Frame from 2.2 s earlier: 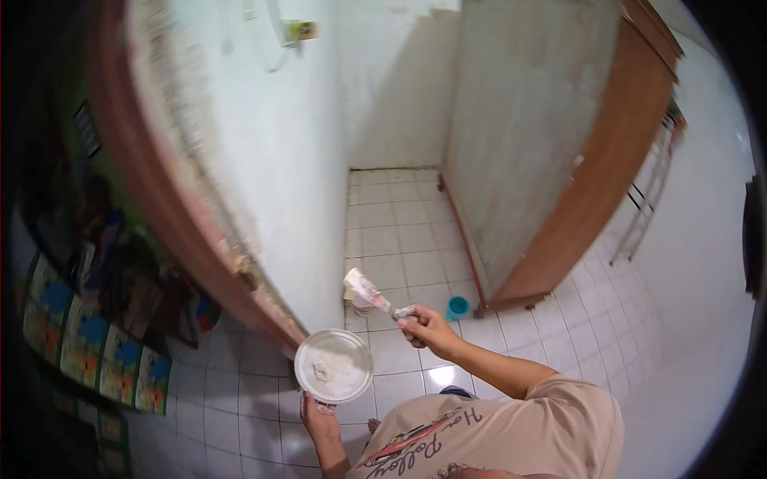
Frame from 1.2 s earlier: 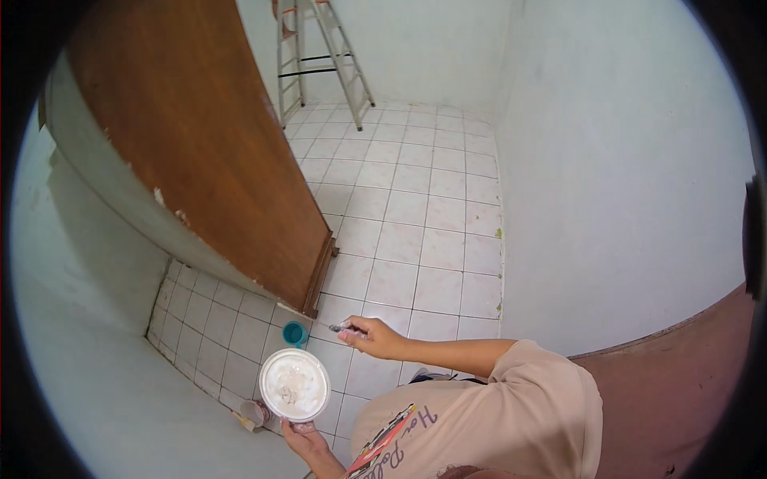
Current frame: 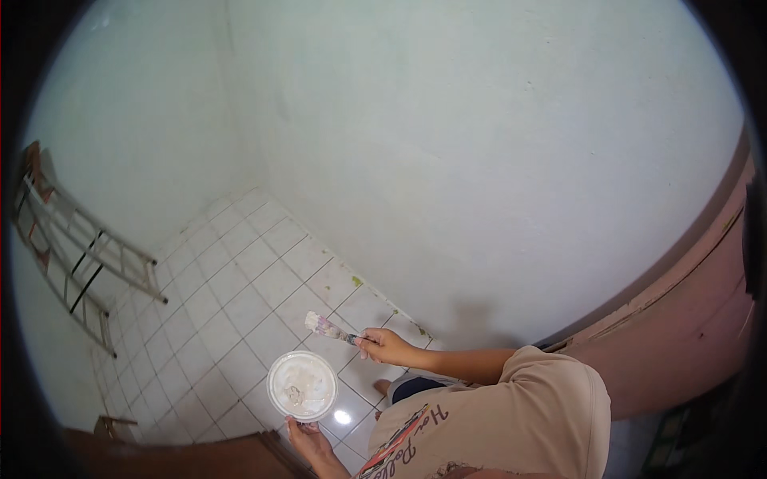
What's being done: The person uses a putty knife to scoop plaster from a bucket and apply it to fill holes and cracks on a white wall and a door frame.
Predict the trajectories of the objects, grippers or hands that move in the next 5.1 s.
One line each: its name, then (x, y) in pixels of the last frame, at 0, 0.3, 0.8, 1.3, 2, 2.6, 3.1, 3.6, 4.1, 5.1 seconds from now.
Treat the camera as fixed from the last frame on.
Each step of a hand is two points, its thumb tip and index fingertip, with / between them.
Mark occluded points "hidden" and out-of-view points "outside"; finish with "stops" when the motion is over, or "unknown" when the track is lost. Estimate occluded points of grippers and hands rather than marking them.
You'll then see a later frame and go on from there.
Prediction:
round white plastic lid: (302, 386) (299, 378) (300, 386) (305, 378) (319, 388) (348, 407) (381, 426) (408, 417) (420, 406) (434, 408)
putty knife with dark handle: (337, 332) (339, 336) (354, 361) (356, 383) (404, 430) outside outside outside outside (470, 447)
pinkish-brown wooden door: (677, 329) (677, 329) (677, 329) (677, 329) (677, 329) outside outside outside stops
left hand: (288, 417)/(290, 409) (282, 405)/(283, 397) (277, 402)/(279, 398) (279, 384)/(283, 381) (292, 386)/(301, 383) (321, 401)/(329, 399) (358, 418)/(363, 418) (390, 406)/(394, 408) (405, 393)/(408, 396) (418, 393)/(420, 395)
right hand: (357, 342)/(359, 349) (356, 348)/(357, 354) (364, 378)/(366, 382) (358, 398)/(359, 401) (398, 444)/(403, 446) outside outside outside outside (463, 460)/(463, 463)

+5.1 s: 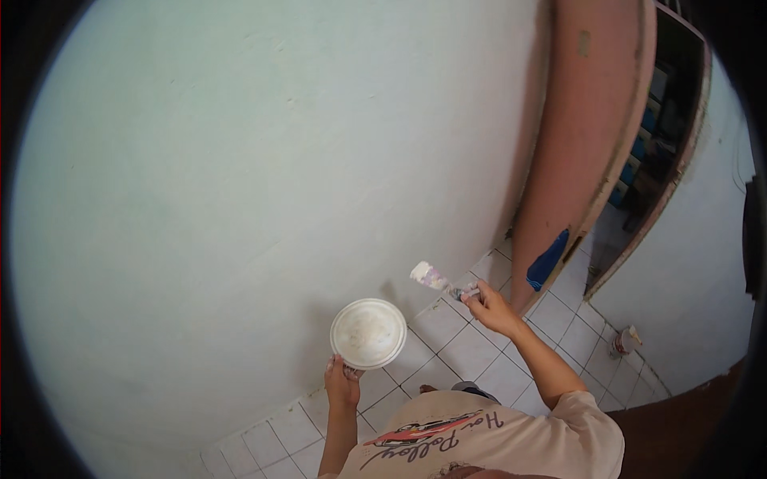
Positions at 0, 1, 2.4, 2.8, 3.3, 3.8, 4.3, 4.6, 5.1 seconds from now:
round white plastic lid: (368, 333) (365, 340) (379, 346) (385, 350) (388, 350) (381, 353) (379, 354) (378, 354) (385, 356)
putty knife with dark handle: (442, 284) (415, 321) (423, 338) (426, 337) (429, 340) (447, 358) (427, 376) (425, 372) (417, 361)
left hand: (338, 354)/(342, 350) (340, 371)/(342, 360) (359, 384)/(354, 371) (362, 389)/(358, 375) (365, 390)/(360, 376) (366, 391)/(360, 379) (374, 392)/(366, 380) stops
right hand: (465, 296)/(471, 295) (460, 326)/(456, 324) (462, 328)/(463, 329) (468, 327)/(473, 329) (473, 332)/(476, 332) (488, 348)/(493, 349) (466, 376)/(463, 376) (469, 369)/(465, 371) (463, 363)/(468, 357)

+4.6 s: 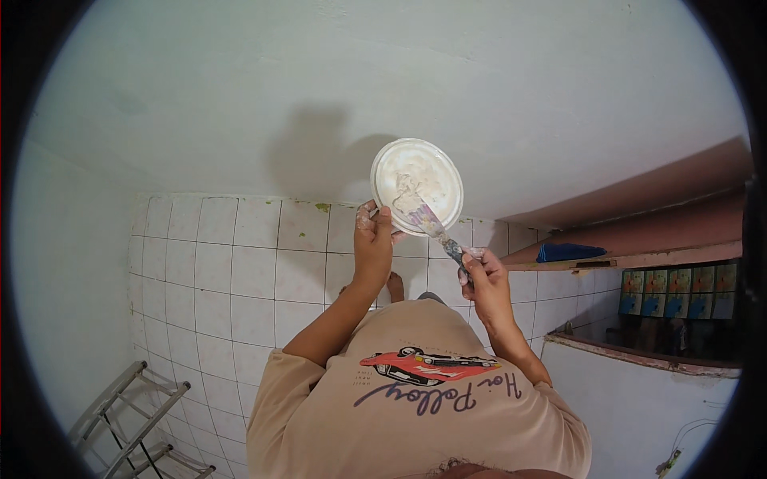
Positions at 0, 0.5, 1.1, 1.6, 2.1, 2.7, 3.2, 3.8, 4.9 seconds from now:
round white plastic lid: (417, 187) (422, 191) (420, 186) (413, 182) (405, 186) (399, 183) (402, 178) (389, 184) (391, 183)
putty knife with dark handle: (436, 229) (444, 210) (449, 213) (460, 195) (537, 136) (598, 90) (600, 64) (591, 49) (587, 53)
left hand: (387, 208)/(384, 198) (388, 210)/(386, 201) (385, 205)/(384, 195) (372, 200)/(372, 191) (363, 201)/(365, 195) (360, 204)/(363, 198) (362, 195)/(368, 192) (351, 198)/(354, 192) (353, 196)/(356, 190)
right hand: (466, 255)/(461, 256) (474, 240)/(478, 242) (482, 241)/(484, 241) (490, 227)/(482, 234) (548, 174)/(536, 169) (600, 121)/(593, 112) (597, 93)/(600, 86) (581, 74)/(587, 71) (576, 75)/(581, 75)

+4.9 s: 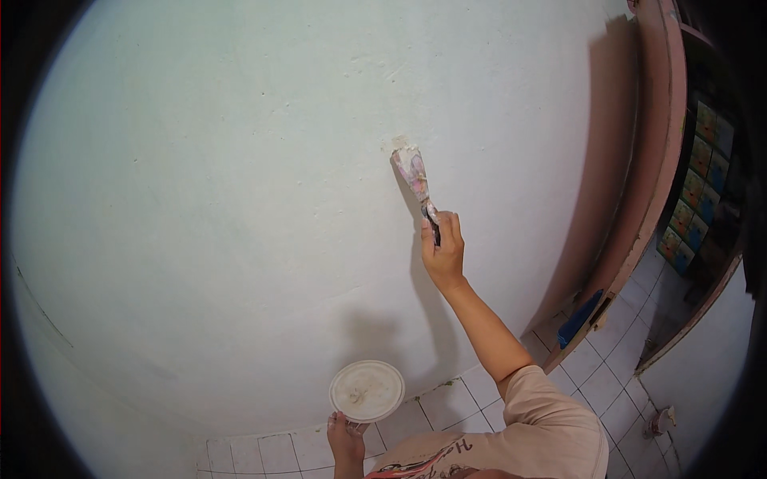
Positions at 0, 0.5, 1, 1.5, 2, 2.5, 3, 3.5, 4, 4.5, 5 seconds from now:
putty knife with dark handle: (421, 192) (417, 191) (365, 189) (343, 138) (351, 124) (353, 120) (354, 121) (345, 129) (347, 128) (353, 121) (347, 119)
right hand: (426, 221)/(431, 215) (424, 220)/(428, 213) (381, 220)/(383, 204) (357, 171)/(357, 159) (374, 141)/(367, 142) (377, 139)/(371, 141) (376, 148)/(377, 135) (369, 158)/(366, 145) (369, 160)/(365, 145) (373, 153)/(372, 141) (366, 153)/(367, 137)

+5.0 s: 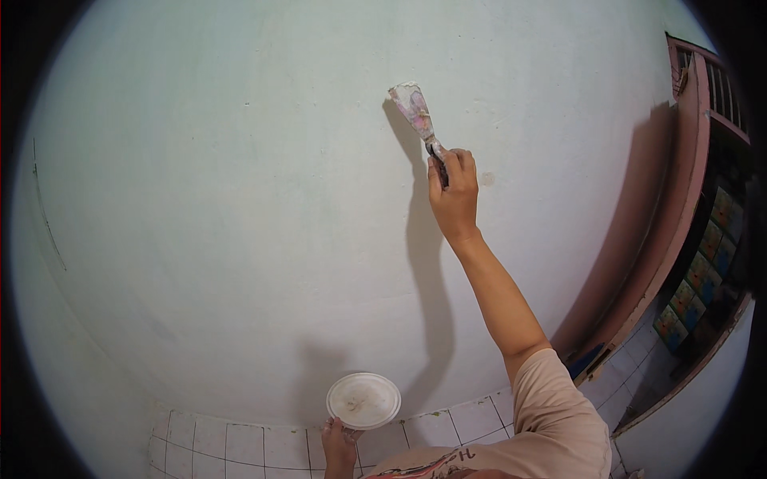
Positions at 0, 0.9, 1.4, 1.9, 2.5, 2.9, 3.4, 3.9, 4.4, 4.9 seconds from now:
putty knife with dark handle: (425, 131) (430, 138) (358, 171) (322, 142) (318, 140) (327, 139) (332, 149) (343, 148) (349, 151) (461, 194)
right hand: (434, 165)/(438, 152) (443, 170)/(446, 157) (383, 199)/(383, 177) (342, 169)/(340, 152) (338, 169)/(336, 152) (348, 168)/(347, 152) (354, 177)/(353, 160) (363, 176)/(363, 159) (369, 182)/(369, 166) (471, 224)/(466, 216)

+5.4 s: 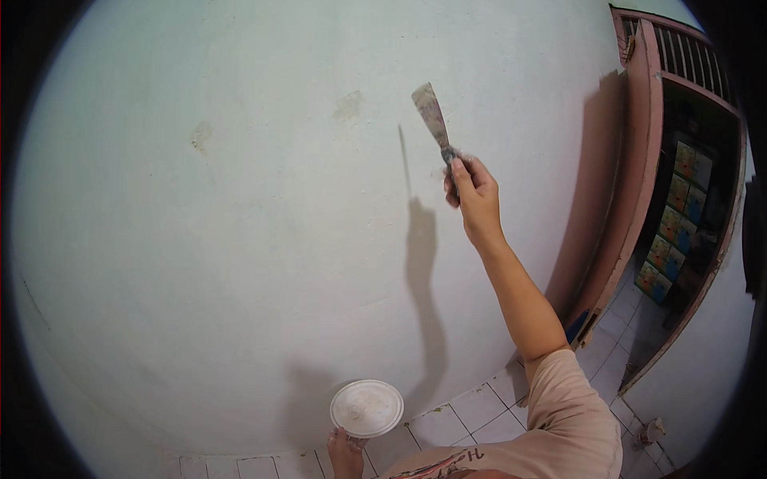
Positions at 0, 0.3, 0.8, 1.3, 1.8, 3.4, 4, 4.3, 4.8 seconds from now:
round white plastic lid: (367, 408) (369, 404) (361, 406) (363, 403) (364, 406) (370, 406) (393, 408) (438, 403) (546, 383)
putty knife with dark handle: (441, 139) (441, 78) (426, 70) (428, 64) (432, 61) (446, 68) (490, 232) (542, 376) (614, 396)
left hand: (341, 430)/(353, 433) (342, 427)/(357, 427) (339, 431)/(346, 425) (338, 425)/(348, 421) (342, 428)/(352, 423) (342, 427)/(353, 424) (365, 423)/(368, 416) (407, 409)/(408, 406) (518, 382)/(519, 382)
right hand: (453, 161)/(445, 160) (449, 108)/(452, 93) (433, 96)/(434, 85) (436, 91)/(435, 80) (444, 87)/(443, 80) (452, 97)/(453, 85) (504, 257)/(498, 245) (548, 389)/(542, 389) (614, 408)/(609, 409)

